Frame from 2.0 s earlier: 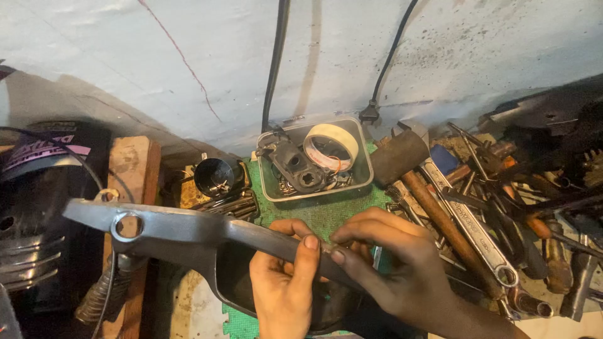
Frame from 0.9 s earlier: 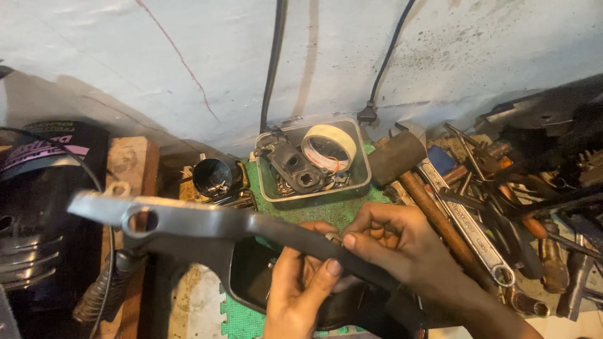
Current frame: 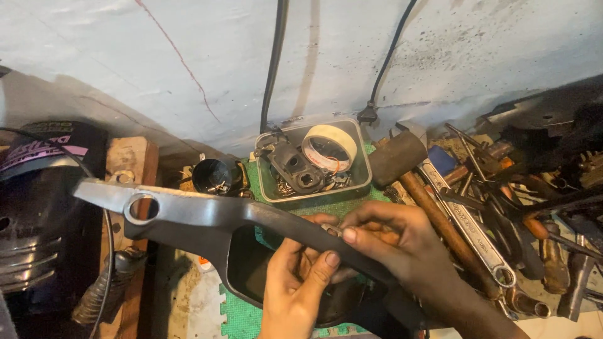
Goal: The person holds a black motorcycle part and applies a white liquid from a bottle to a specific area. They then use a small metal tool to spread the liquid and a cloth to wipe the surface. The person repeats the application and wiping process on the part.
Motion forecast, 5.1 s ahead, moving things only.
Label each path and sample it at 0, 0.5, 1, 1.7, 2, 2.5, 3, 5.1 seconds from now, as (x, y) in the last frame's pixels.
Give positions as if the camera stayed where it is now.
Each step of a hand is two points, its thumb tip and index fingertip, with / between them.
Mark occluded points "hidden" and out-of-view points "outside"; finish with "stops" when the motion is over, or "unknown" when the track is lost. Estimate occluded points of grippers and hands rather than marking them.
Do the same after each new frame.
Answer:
black motorcycle handlebar cover: (234, 227) (235, 228) (232, 223) (231, 218) (233, 219) (240, 214) (239, 214) hidden
left hand: (335, 256)/(331, 220) (335, 257)/(334, 226) (333, 246)/(330, 216) (335, 248)/(331, 209) (331, 252)/(334, 220) (342, 249)/(342, 215) (340, 247)/(337, 210) unknown
right hand: (349, 239)/(344, 239) (349, 231)/(347, 241) (368, 232)/(365, 234) (365, 287)/(359, 248) (364, 290)/(357, 253) (363, 234)/(362, 214) (361, 231)/(358, 210) (228, 259)/(215, 248)

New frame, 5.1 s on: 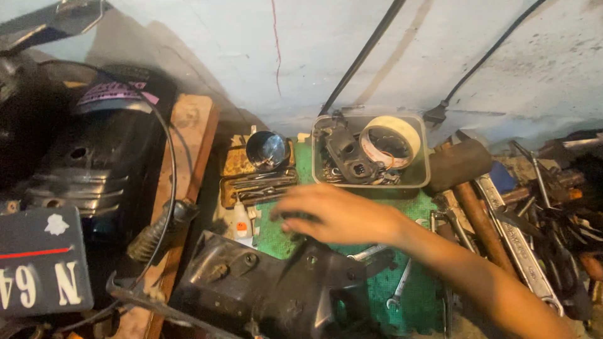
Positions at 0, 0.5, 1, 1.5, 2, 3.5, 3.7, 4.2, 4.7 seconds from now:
black motorcycle handlebar cover: hidden hidden hidden (290, 190) (287, 193) (303, 187) stops
small white glue bottle: (242, 224) (246, 231) (339, 129) (441, 263) (463, 263) (471, 253) (473, 251) (481, 251) (487, 247)
right hand: (284, 228)/(272, 214) (245, 237)/(231, 220) (336, 168)/(321, 147) (442, 282)/(438, 247) (465, 278)/(468, 243) (470, 263)/(469, 229) (470, 263)/(470, 229) (484, 262)/(486, 227) (484, 256)/(483, 227)

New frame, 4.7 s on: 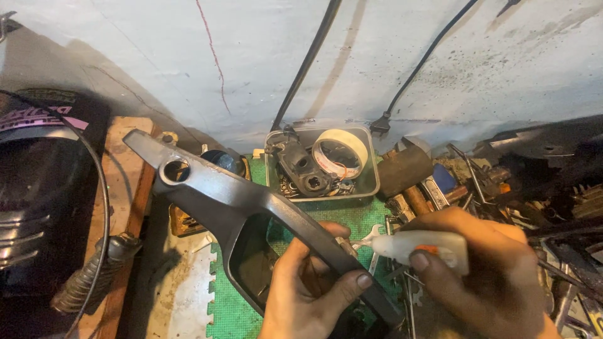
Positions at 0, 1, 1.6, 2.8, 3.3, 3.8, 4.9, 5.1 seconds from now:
black motorcycle handlebar cover: (250, 209) (250, 210) (244, 211) (238, 194) (280, 220) (290, 221) stops
small white glue bottle: (420, 250) (418, 241) (425, 247) (408, 192) (369, 229) (375, 280) (360, 322) (358, 328)
left hand: (362, 279)/(344, 232) (364, 280)/(345, 236) (353, 285)/(335, 239) (327, 291)/(314, 245) (346, 265)/(330, 255) (343, 294)/(333, 277) outside (374, 322)/(366, 295)
right hand: (419, 259)/(416, 231) (408, 252)/(407, 234) (420, 249)/(414, 227) (406, 213)/(411, 187) (374, 245)/(379, 218) (380, 286)/(382, 260) (354, 289)/(349, 259) (382, 277)/(382, 258)

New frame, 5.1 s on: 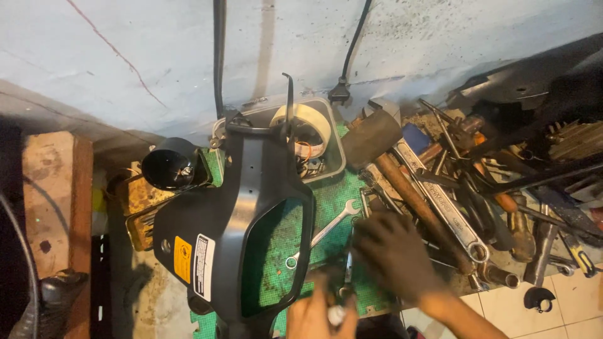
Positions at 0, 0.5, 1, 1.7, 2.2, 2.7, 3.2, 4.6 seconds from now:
small white glue bottle: (336, 315) hidden hidden hidden hidden hidden (313, 282) (291, 300)
dark folding knife: (321, 267) (340, 274) (335, 289) (317, 244) stops
left hand: (352, 306)/(341, 279) (342, 289)/(326, 249) (336, 286)/(321, 253) (362, 276)/(347, 249) (363, 266)/(355, 240) (364, 273)/(359, 267) (327, 279)/(324, 262) (307, 283)/(308, 277)
right hand: (355, 257)/(351, 237) (375, 239)/(360, 220) (401, 238)/(377, 219) (408, 253)/(402, 232) (406, 258)/(401, 233) (364, 221)/(360, 195) (366, 217)/(343, 197) (357, 213)/(343, 197)

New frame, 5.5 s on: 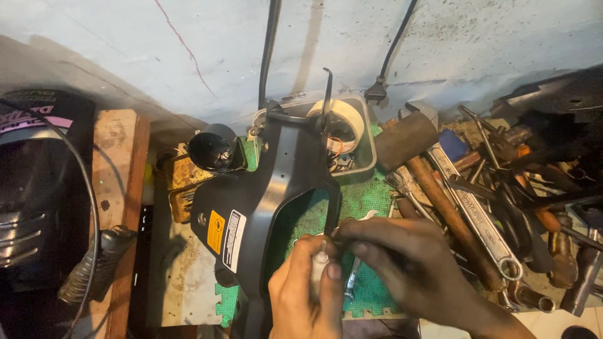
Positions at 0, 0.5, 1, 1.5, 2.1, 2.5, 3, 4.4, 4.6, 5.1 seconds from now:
small white glue bottle: (319, 268) (308, 282) (314, 288) (328, 281) (331, 285) (323, 284) (316, 287) (306, 276) (305, 283) (315, 279)
small flat metal blade: (339, 242) (323, 265) (324, 272) (342, 262) (344, 265) (336, 267) (329, 270) (348, 252) (350, 260) (326, 266)
left hand: (332, 258)/(331, 250) (327, 271)/(328, 261) (331, 274)/(334, 268) (345, 267)/(349, 261) (348, 268)/(351, 261) (340, 270)/(345, 269) (335, 271)/(337, 276) (324, 267)/(328, 259) (329, 272)/(327, 257) (328, 269)/(327, 256)
right hand: (354, 247)/(342, 231) (345, 269)/(328, 265) (346, 276)/(343, 281) (359, 264)/(354, 271) (362, 266)/(357, 272) (354, 269)/(351, 280) (347, 291)/(347, 270) (373, 245)/(363, 249) (368, 261)/(371, 268) (342, 267)/(345, 274)

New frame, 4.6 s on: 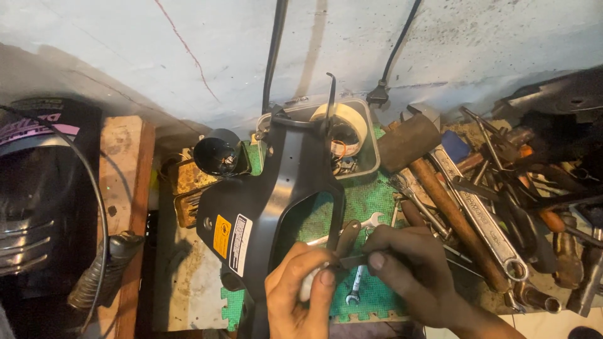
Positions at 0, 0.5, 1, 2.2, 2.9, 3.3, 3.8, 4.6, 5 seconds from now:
small white glue bottle: (308, 284) (318, 281) (318, 285) (322, 287) (324, 288) (320, 284) stops
small flat metal blade: (352, 261) (328, 267) (332, 262) (333, 270) (335, 270) (346, 247) (341, 279) (336, 281) (349, 250)
left hand: (332, 273)/(330, 258) (331, 270)/(330, 257) (334, 270)/(335, 261) (339, 274)/(340, 264) (342, 274)/(340, 266) (338, 269)/(335, 262) (324, 276)/(327, 265) (341, 279)/(331, 270) (341, 277)/(332, 271)
right hand: (371, 262)/(374, 268) (345, 268)/(347, 274) (348, 262)/(343, 273) (350, 267)/(342, 275) (350, 268)/(346, 280) (368, 254)/(356, 263) (366, 274)/(367, 272) (347, 278)/(350, 289) (364, 260)/(352, 268)

